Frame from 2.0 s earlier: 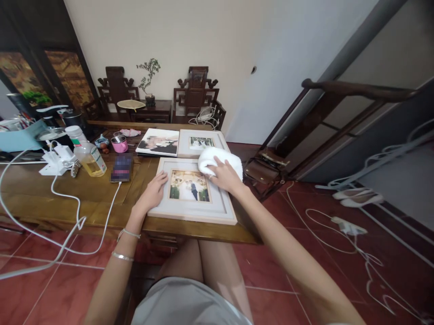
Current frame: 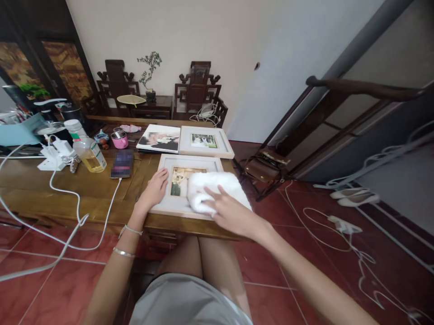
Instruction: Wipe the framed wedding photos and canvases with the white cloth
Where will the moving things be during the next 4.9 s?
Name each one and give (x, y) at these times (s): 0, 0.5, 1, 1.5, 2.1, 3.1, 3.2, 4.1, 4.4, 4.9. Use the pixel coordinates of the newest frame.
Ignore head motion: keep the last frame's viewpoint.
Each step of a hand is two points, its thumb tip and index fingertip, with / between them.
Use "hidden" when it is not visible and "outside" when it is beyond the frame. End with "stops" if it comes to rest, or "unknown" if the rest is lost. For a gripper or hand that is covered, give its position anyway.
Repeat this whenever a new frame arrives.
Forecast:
white fluffy cloth: (217, 192) (210, 156) (210, 202) (212, 164) (210, 177) (191, 166) (188, 177) (195, 193) (226, 180) (221, 185)
right hand: (212, 210)/(199, 205) (209, 174)/(195, 167) (228, 221)/(200, 217) (210, 178)/(197, 173) (207, 194)/(191, 185) (185, 183)/(172, 176) (186, 195)/(169, 189) (193, 215)/(177, 207) (229, 200)/(211, 191) (230, 202)/(210, 195)

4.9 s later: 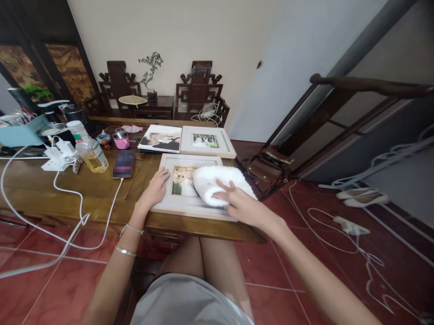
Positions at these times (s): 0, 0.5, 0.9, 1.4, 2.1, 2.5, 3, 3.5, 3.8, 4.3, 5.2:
white fluffy cloth: (222, 185) (218, 162) (241, 184) (219, 169) (219, 157) (222, 203) (207, 157) (201, 195) (184, 175) (231, 197) (220, 158)
left hand: (162, 183)/(172, 174) (161, 183)/(174, 174) (161, 183)/(172, 173) (166, 180)/(172, 173) (167, 180)/(172, 175) (167, 180)/(172, 172) (168, 180)/(172, 173) (167, 174)/(171, 170) (159, 171)/(164, 164) (165, 181)/(173, 174) (162, 183)/(173, 174)
right hand: (231, 202)/(211, 195) (224, 174)/(207, 169) (256, 196)/(243, 196) (218, 188)/(205, 180) (211, 171)/(203, 161) (221, 223)/(200, 213) (196, 173)/(188, 164) (201, 208)/(182, 205) (175, 193)/(162, 185) (233, 219)/(209, 212) (218, 170)/(203, 169)

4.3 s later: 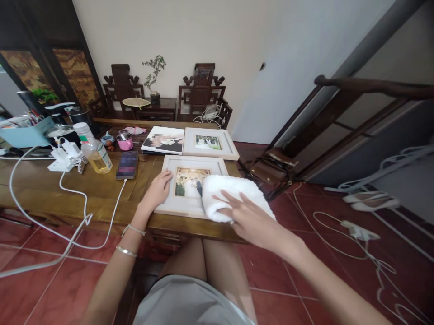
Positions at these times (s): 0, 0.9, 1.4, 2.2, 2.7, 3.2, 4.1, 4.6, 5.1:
white fluffy cloth: (234, 199) (223, 160) (232, 195) (226, 203) (219, 169) (223, 192) (223, 192) (222, 181) (221, 172)
right hand: (237, 221)/(212, 213) (221, 171)/(207, 171) (258, 213)/(224, 203) (233, 227)/(208, 213) (215, 184)/(203, 175) (226, 213)/(205, 200) (227, 212)/(205, 202) (219, 198)/(203, 189) (219, 189)/(205, 179)

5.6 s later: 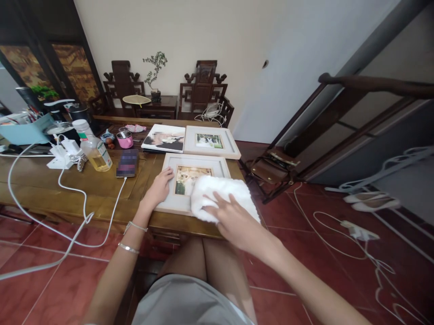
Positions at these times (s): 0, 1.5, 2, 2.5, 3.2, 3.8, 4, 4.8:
white fluffy cloth: (222, 199) (221, 181) (218, 164) (214, 201) (222, 182) (221, 157) (210, 172) (196, 191)
right hand: (222, 218)/(201, 206) (226, 199)/(204, 192) (216, 180)/(201, 170) (222, 221)/(193, 211) (222, 200)/(201, 193) (216, 174)/(203, 164) (206, 189)/(189, 181) (192, 214)/(175, 205)

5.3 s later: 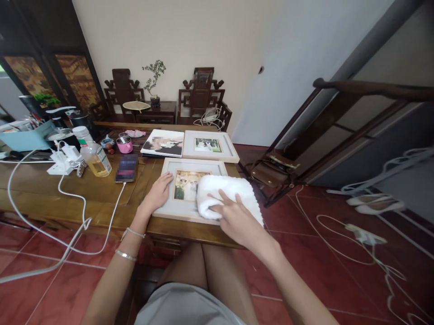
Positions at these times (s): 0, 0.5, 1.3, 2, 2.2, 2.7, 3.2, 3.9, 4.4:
white fluffy cloth: (227, 198) (190, 184) (231, 166) (228, 166) (230, 177) (241, 180) (233, 195) (218, 166) (217, 198)
left hand: (168, 184)/(176, 176) (166, 175)/(170, 165) (165, 187)/(177, 179) (165, 183)/(175, 180) (164, 184)/(176, 182) (164, 186)/(177, 181) (167, 186)/(176, 178) (165, 184)/(174, 176) (172, 182)/(176, 178)
right hand: (229, 218)/(207, 208) (184, 202)/(167, 197) (235, 183)/(220, 172) (233, 179)/(215, 176) (239, 195)/(216, 186) (255, 192)/(233, 182) (236, 214)/(214, 205) (212, 180)/(203, 171) (222, 220)/(200, 206)

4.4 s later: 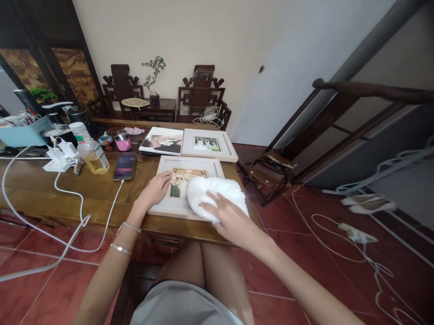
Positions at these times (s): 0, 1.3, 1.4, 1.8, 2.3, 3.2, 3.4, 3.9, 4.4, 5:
white fluffy cloth: (216, 197) (216, 161) (215, 170) (215, 199) (213, 168) (211, 165) (214, 190) (216, 163) (210, 205) (205, 160)
right hand: (220, 219)/(198, 204) (211, 175)/(201, 166) (214, 186)/(200, 178) (223, 219)/(199, 208) (215, 184)/(197, 178) (215, 178)/(197, 175) (224, 210)/(197, 203) (214, 181)/(200, 169) (222, 228)/(190, 222) (199, 177)/(187, 170)

